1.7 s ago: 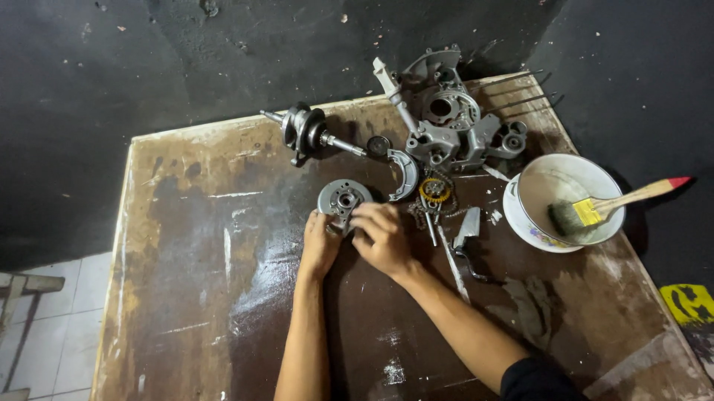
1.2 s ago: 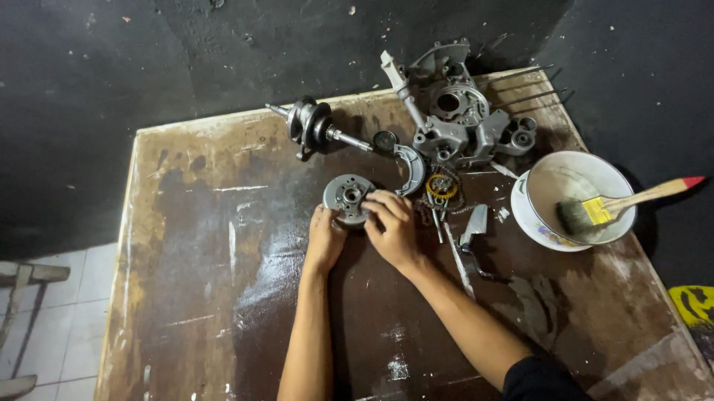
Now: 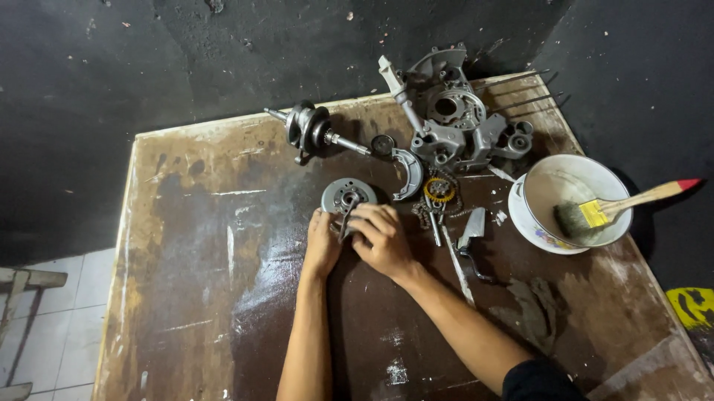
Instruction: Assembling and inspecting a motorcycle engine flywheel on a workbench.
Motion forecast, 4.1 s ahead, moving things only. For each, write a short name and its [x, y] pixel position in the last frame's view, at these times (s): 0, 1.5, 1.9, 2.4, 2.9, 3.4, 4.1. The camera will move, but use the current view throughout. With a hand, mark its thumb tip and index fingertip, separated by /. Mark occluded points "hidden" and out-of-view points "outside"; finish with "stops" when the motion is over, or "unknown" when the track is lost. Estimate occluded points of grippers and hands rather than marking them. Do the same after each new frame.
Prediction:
right hand: [357, 234]/[351, 224] [364, 224]/[358, 215] [365, 224]/[359, 212] [366, 224]/[359, 210] [367, 218]/[364, 204] [361, 226]/[354, 213] [365, 223]/[360, 210]

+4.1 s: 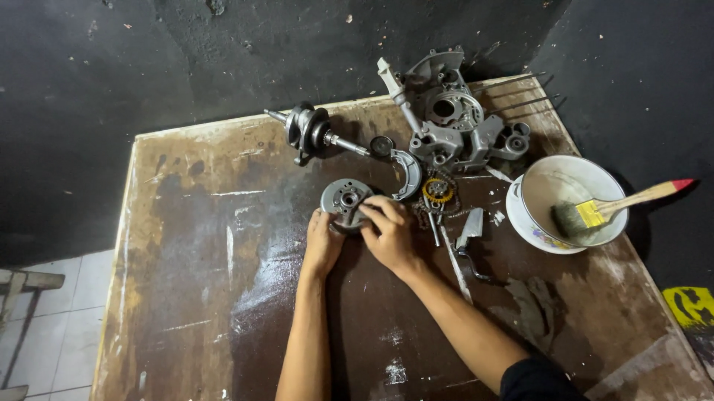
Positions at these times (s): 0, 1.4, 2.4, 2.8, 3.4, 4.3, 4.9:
right hand: [364, 224]/[359, 211] [366, 219]/[363, 207] [362, 223]/[360, 208] [356, 229]/[351, 220] [358, 227]/[353, 218] [356, 232]/[352, 221] [357, 231]/[351, 225]

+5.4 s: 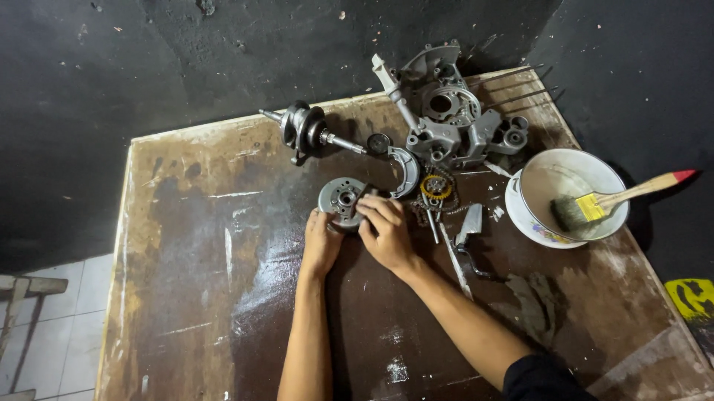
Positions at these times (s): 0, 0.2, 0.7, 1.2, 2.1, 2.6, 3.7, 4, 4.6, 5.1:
folded dark sandpaper piece: [360, 204] [359, 200] [349, 218] [356, 210] [359, 209] [347, 221] [354, 213] [356, 210] [359, 214] [363, 202]
right hand: [365, 216]/[361, 206] [362, 218]/[358, 211] [346, 239]/[353, 218] [359, 219]/[364, 206] [351, 233]/[361, 209] [345, 243]/[348, 221] [352, 232]/[358, 209] [359, 221]/[360, 214] [355, 230]/[363, 227] [363, 216]/[362, 213]

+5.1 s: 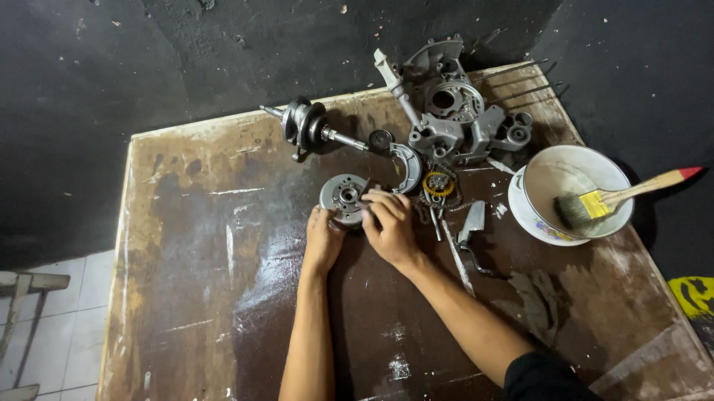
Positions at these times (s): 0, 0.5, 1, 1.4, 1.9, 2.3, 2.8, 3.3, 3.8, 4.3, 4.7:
folded dark sandpaper piece: [364, 199] [349, 216] [356, 205] [351, 212] [353, 212] [356, 214] [350, 214] [362, 200] [349, 214] [356, 209] [349, 214]
right hand: [364, 213]/[363, 211] [352, 229]/[352, 219] [365, 214]/[363, 211] [358, 225]/[354, 218] [363, 216]/[359, 208] [354, 227]/[357, 209] [358, 226]/[353, 220] [368, 212]/[366, 204] [354, 232]/[351, 225] [365, 214]/[363, 207] [360, 222]/[354, 218]

